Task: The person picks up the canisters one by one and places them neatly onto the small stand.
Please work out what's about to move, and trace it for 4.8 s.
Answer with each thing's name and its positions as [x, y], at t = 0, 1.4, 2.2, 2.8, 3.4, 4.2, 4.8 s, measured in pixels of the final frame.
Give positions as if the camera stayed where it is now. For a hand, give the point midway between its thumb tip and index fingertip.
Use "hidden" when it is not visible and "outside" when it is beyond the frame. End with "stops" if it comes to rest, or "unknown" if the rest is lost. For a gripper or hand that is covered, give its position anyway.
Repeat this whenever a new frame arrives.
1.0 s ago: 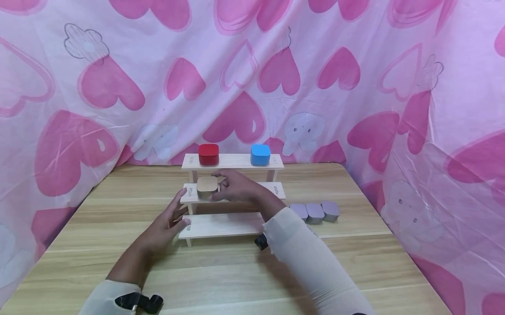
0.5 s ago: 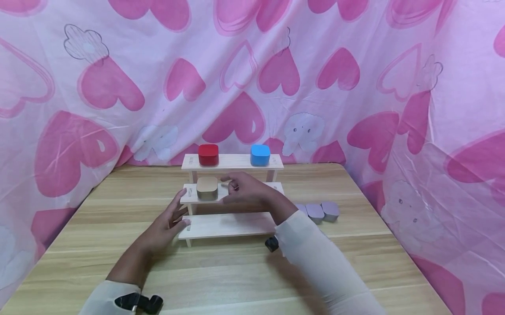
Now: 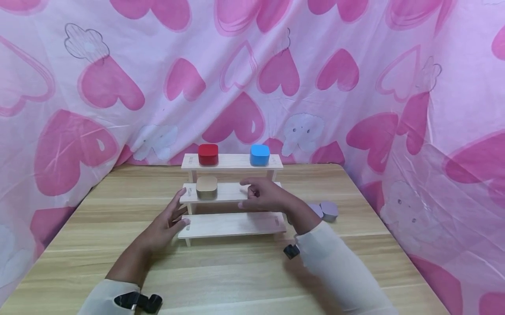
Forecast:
right hand: [239, 196] [306, 202] [331, 200] [336, 206] [331, 211] [332, 212] [334, 207]

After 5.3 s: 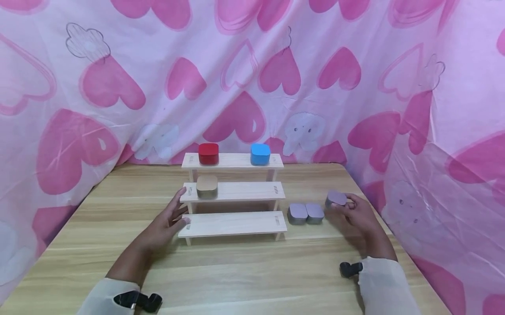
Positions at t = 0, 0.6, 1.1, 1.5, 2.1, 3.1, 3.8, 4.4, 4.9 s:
silver square canister: [335, 200] [329, 193] [309, 184] [293, 183] [272, 184] [259, 185] stops
right hand: [337, 202] [330, 193] [310, 186] [293, 185] [271, 183] [259, 187] [260, 188] [269, 187] [284, 192]

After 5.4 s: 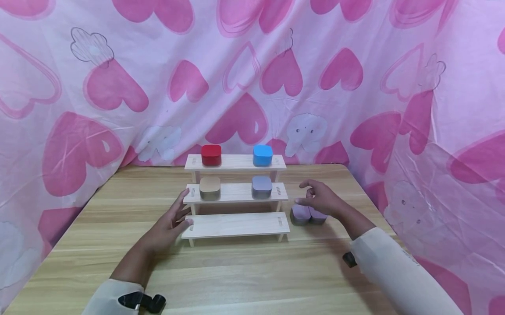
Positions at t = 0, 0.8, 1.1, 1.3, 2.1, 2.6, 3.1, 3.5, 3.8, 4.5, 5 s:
silver square canister: [318, 216] [318, 216] [318, 216] [318, 216] [317, 214] [317, 214] [318, 215] [320, 214] [322, 211] [322, 201] [302, 206]
right hand: [299, 195] [320, 210] [322, 216] [321, 217] [318, 217] [318, 217] [319, 217] [322, 217] [326, 215] [325, 204] [306, 211]

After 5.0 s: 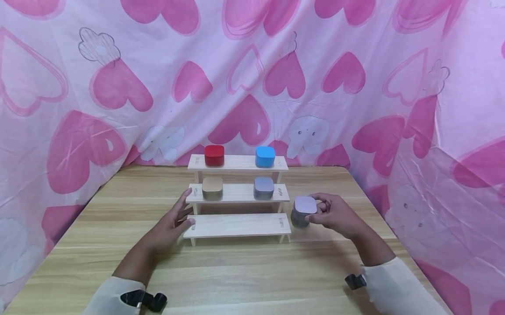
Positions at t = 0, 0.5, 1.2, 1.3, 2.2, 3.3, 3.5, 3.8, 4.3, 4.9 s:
silver square canister: [305, 207] [281, 216] [260, 218] [256, 219] [218, 222] [211, 221] stops
right hand: [308, 212] [283, 220] [260, 223] [256, 224] [217, 228] [209, 224] [210, 222] [216, 225] [238, 227] [278, 219]

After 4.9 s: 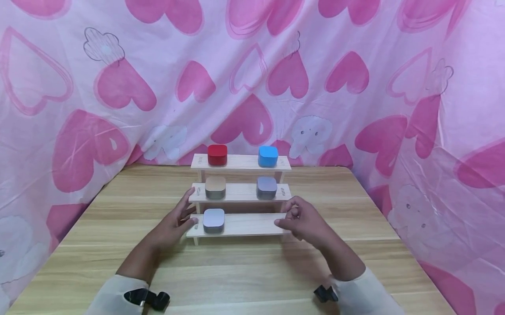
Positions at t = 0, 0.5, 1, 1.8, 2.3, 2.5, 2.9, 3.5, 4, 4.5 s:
silver square canister: [304, 216] [304, 216] [304, 216] [304, 216] [303, 215] [304, 215] [303, 214] [304, 215] [309, 204] [312, 194]
right hand: [281, 219] [304, 206] [310, 209] [310, 213] [308, 216] [306, 216] [305, 218] [306, 218] [310, 207] [314, 196]

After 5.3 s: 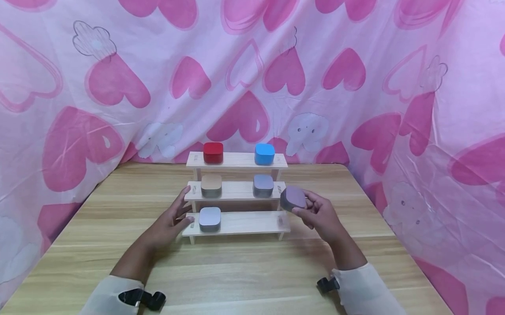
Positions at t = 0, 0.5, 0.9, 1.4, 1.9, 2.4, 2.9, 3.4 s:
silver square canister: [294, 199] [276, 208] [270, 211] [265, 214] stops
right hand: [295, 201] [277, 210] [271, 213] [265, 217] [266, 221] stops

